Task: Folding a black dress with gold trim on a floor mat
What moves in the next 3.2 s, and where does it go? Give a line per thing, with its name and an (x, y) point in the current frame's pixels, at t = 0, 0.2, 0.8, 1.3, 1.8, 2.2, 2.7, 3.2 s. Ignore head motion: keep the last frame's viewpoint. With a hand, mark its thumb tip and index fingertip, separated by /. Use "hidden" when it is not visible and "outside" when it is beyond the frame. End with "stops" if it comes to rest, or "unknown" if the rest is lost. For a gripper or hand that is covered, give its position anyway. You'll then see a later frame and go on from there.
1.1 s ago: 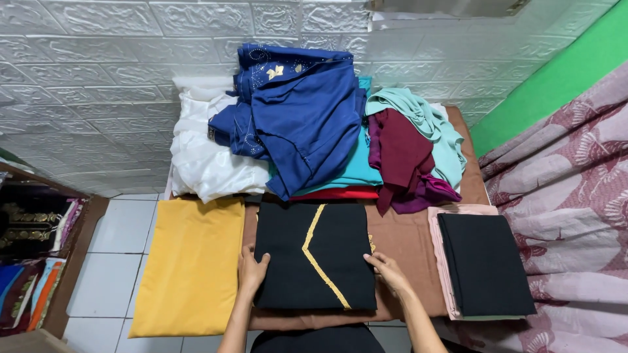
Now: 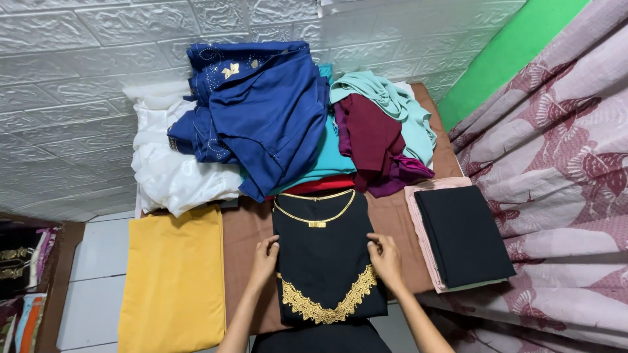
black dress with gold trim: (326, 258) (325, 261) (324, 259) (322, 258) (325, 257) (282, 288) (173, 276) (164, 280)
left hand: (275, 243)/(276, 236) (279, 235)/(275, 233) (273, 226)/(273, 223) (279, 282)/(271, 278) (293, 265)/(273, 255) (237, 294)/(243, 276) (126, 304)/(123, 295) (106, 325)/(113, 322)
right hand: (368, 244)/(365, 236) (363, 218)/(367, 219) (360, 214)/(358, 214) (371, 263)/(376, 262) (350, 258)/(351, 254) (316, 282)/(319, 280) (221, 274)/(226, 270) (206, 294)/(207, 279)

